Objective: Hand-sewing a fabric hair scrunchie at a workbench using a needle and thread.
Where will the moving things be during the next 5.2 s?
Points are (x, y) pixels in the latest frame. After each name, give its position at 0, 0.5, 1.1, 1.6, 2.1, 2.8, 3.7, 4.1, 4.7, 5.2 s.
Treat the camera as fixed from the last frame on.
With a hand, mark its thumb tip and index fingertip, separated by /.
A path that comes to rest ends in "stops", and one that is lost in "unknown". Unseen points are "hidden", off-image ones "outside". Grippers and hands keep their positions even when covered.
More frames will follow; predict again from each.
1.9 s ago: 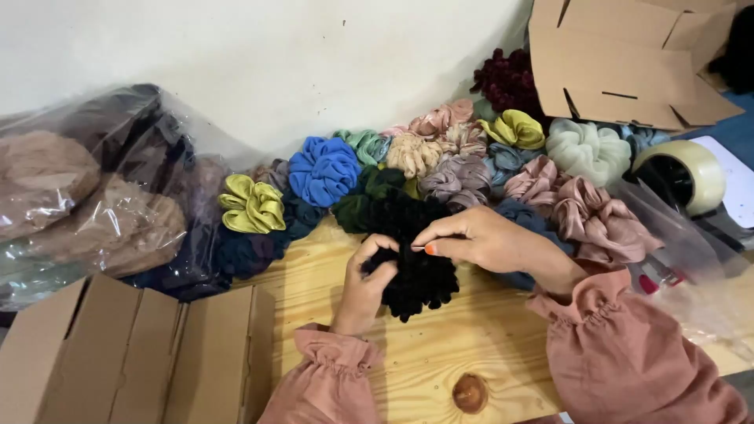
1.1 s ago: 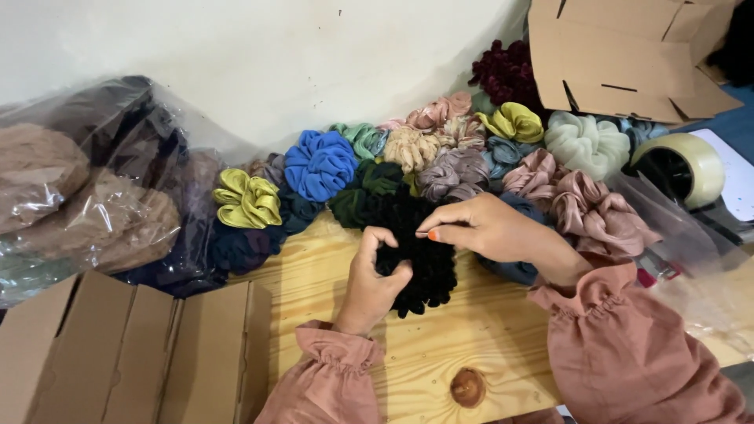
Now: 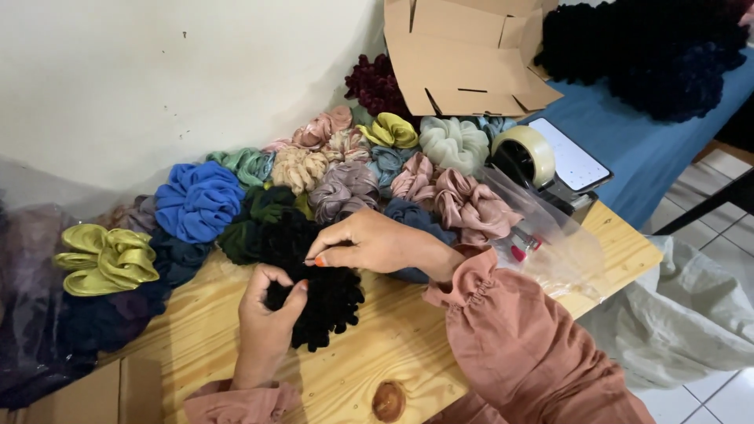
black ruffled scrunchie: (316, 289) (305, 281) (306, 285) (297, 274) (294, 280) (297, 285) stops
left hand: (301, 283)/(289, 290) (289, 281)/(264, 250) (303, 287)/(275, 245) (290, 280)/(261, 248) (280, 267)/(264, 242) (303, 283)/(291, 273) (292, 268)/(273, 272) (286, 278)/(265, 272) (283, 273)/(258, 278) (290, 283)/(265, 270)
right hand: (316, 260)/(305, 264) (318, 260)/(302, 264) (314, 262)/(299, 269) (322, 253)/(303, 255) (319, 269)/(298, 259) (317, 258)/(298, 257) (319, 247)/(301, 252) (327, 258)/(308, 262) (318, 262)/(296, 261) (321, 254)/(300, 248)

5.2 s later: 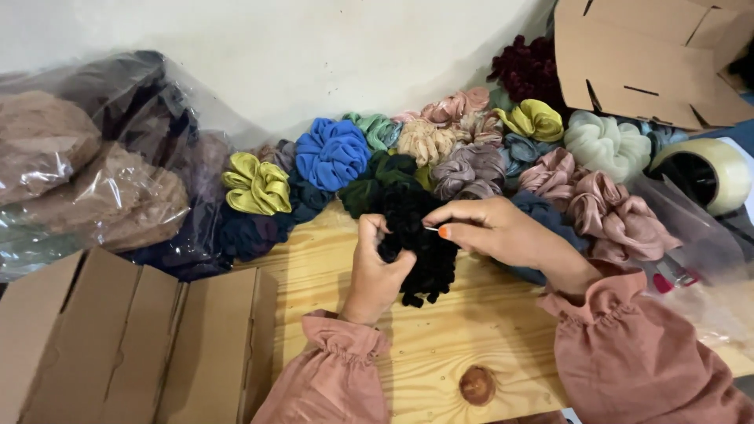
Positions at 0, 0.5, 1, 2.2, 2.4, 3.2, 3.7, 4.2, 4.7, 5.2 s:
sewing needle: (432, 228) (439, 220) (438, 225) (430, 232) (430, 235) (432, 249) (427, 236) (429, 237) (434, 225) (434, 219)
left hand: (404, 249)/(386, 230) (401, 248)/(382, 221) (408, 250)/(408, 226) (405, 252)/(400, 204) (406, 250)/(415, 214) (406, 231)/(386, 224) (416, 244)/(398, 228) (402, 253)/(401, 200) (411, 252)/(409, 237) (413, 256)/(409, 246)
right hand: (447, 228)/(426, 218) (451, 220)/(431, 216) (451, 224)/(430, 219) (442, 232)/(423, 228) (448, 222)/(428, 220) (446, 252)/(423, 239) (439, 235)/(422, 233) (439, 237)/(423, 228) (445, 224)/(427, 222) (447, 219)/(428, 215)

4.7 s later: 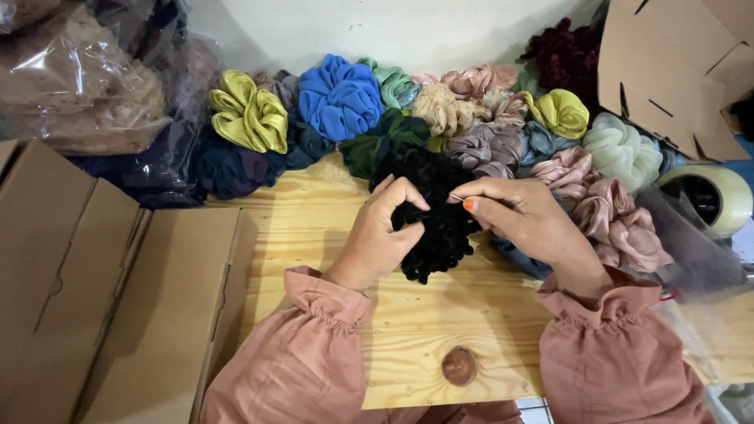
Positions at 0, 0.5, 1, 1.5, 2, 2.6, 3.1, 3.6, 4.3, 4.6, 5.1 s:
black ruffled scrunchie: (434, 224) (437, 224) (437, 223) (428, 222) (428, 219) (420, 212) (423, 221) (420, 222) (424, 219) (426, 220) (417, 221)
sewing needle: (457, 198) (459, 192) (457, 193) (462, 198) (440, 180) (436, 175) (428, 189) (435, 192) (440, 186) (444, 181) (437, 179)
left hand: (421, 222)/(425, 206) (422, 227)/(421, 215) (419, 222)/(417, 213) (412, 196)/(393, 173) (407, 214)/(415, 200) (394, 197)/(379, 191) (402, 223)/(409, 211) (401, 208)/(380, 223) (399, 226)/(399, 196) (401, 223)/(412, 222) (408, 216)/(389, 165)
right hand: (470, 199)/(451, 193) (473, 194)/(453, 185) (467, 191)/(451, 185) (475, 199)/(455, 194) (460, 182)/(433, 177) (452, 174)/(425, 178) (440, 189)/(417, 187) (448, 189)/(425, 191) (450, 185)/(432, 188) (455, 181)/(437, 181) (450, 176)/(421, 179)

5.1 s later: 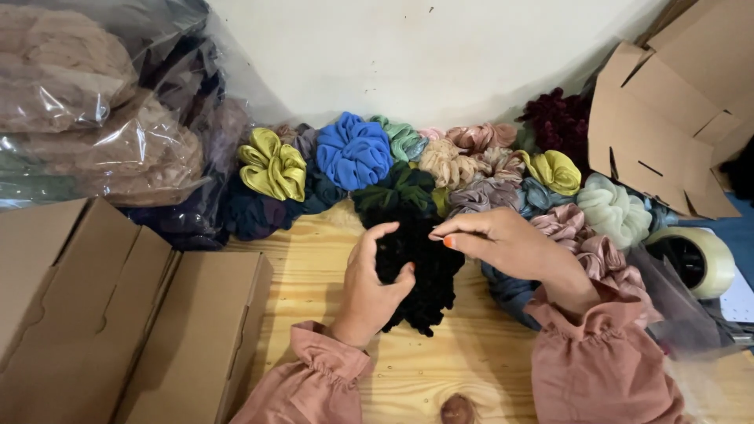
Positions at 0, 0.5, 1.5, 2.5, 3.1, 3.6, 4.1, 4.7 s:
black ruffled scrunchie: (419, 273) (417, 262) (426, 258) (424, 261) (418, 293) (454, 301) (435, 300) (445, 303)
sewing needle: (438, 237) (440, 237) (436, 231) (445, 237) (450, 228) (448, 250) (446, 271) (448, 259)
left hand: (411, 267)/(395, 221) (401, 270)/(404, 268) (398, 278)/(398, 222) (402, 278)/(403, 220) (382, 250)/(386, 209) (433, 246)/(482, 221) (387, 229)/(404, 204) (459, 304)/(440, 287)
right hand: (450, 235)/(424, 235) (452, 232)/(430, 234) (452, 229)/(435, 221) (462, 238)/(437, 208) (462, 231)/(439, 222) (472, 222)/(454, 215) (460, 272)/(436, 265) (461, 263)/(441, 262)

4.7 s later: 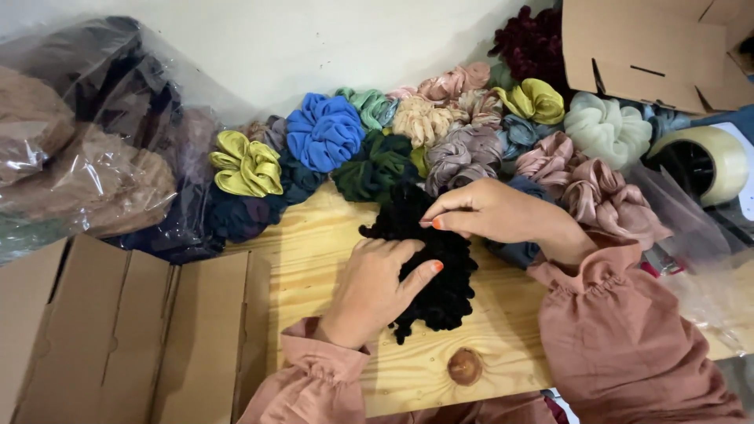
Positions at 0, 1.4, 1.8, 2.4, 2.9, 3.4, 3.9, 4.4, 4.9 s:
black ruffled scrunchie: (430, 266) (407, 240) (403, 239) (399, 227) (399, 236) (406, 241) stops
sewing needle: (426, 221) (412, 219) (413, 217) (416, 217) (416, 217) (416, 220) (421, 213) (416, 215) (415, 211)
left hand: (440, 265)/(425, 250) (399, 236)/(394, 205) (394, 237)/(389, 196) (403, 202)/(378, 213) (384, 218)/(375, 200) (381, 228)/(387, 204) (398, 234)/(398, 187) (398, 242)/(397, 183) (397, 246)/(401, 186)
right hand: (439, 222)/(421, 225) (426, 217)/(406, 218) (425, 217)/(405, 215) (431, 221)/(411, 218) (432, 218)/(407, 215) (428, 222)/(407, 220) (434, 213)/(411, 204) (429, 216)/(406, 209) (428, 212)/(406, 208)

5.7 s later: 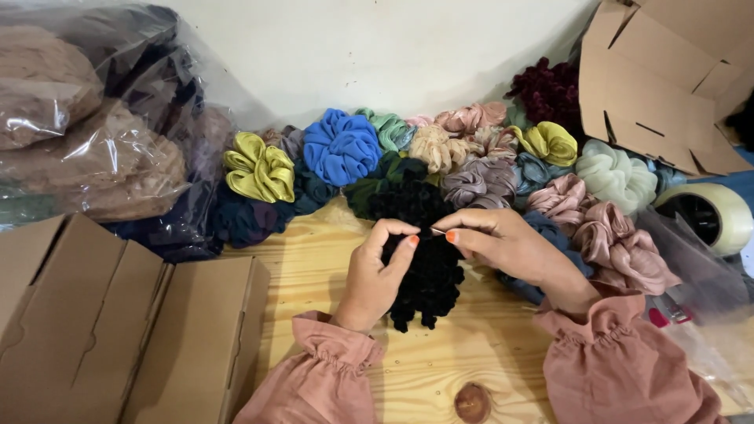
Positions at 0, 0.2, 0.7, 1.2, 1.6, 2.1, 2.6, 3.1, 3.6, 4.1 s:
left hand: (413, 239)/(415, 231) (406, 241)/(387, 214) (398, 242)/(397, 236) (409, 253)/(398, 252) (407, 252)/(398, 246) (405, 248)/(380, 191) (413, 256)/(400, 245) (402, 237)/(384, 205) (399, 254)/(398, 241) (413, 247)/(395, 251)
right hand: (453, 232)/(428, 227) (451, 231)/(430, 228) (456, 230)/(431, 227) (458, 231)/(434, 226) (450, 236)/(427, 230) (457, 232)/(433, 233) (451, 236)/(428, 235) (454, 234)/(432, 231) (458, 222)/(435, 212) (458, 233)/(433, 225)

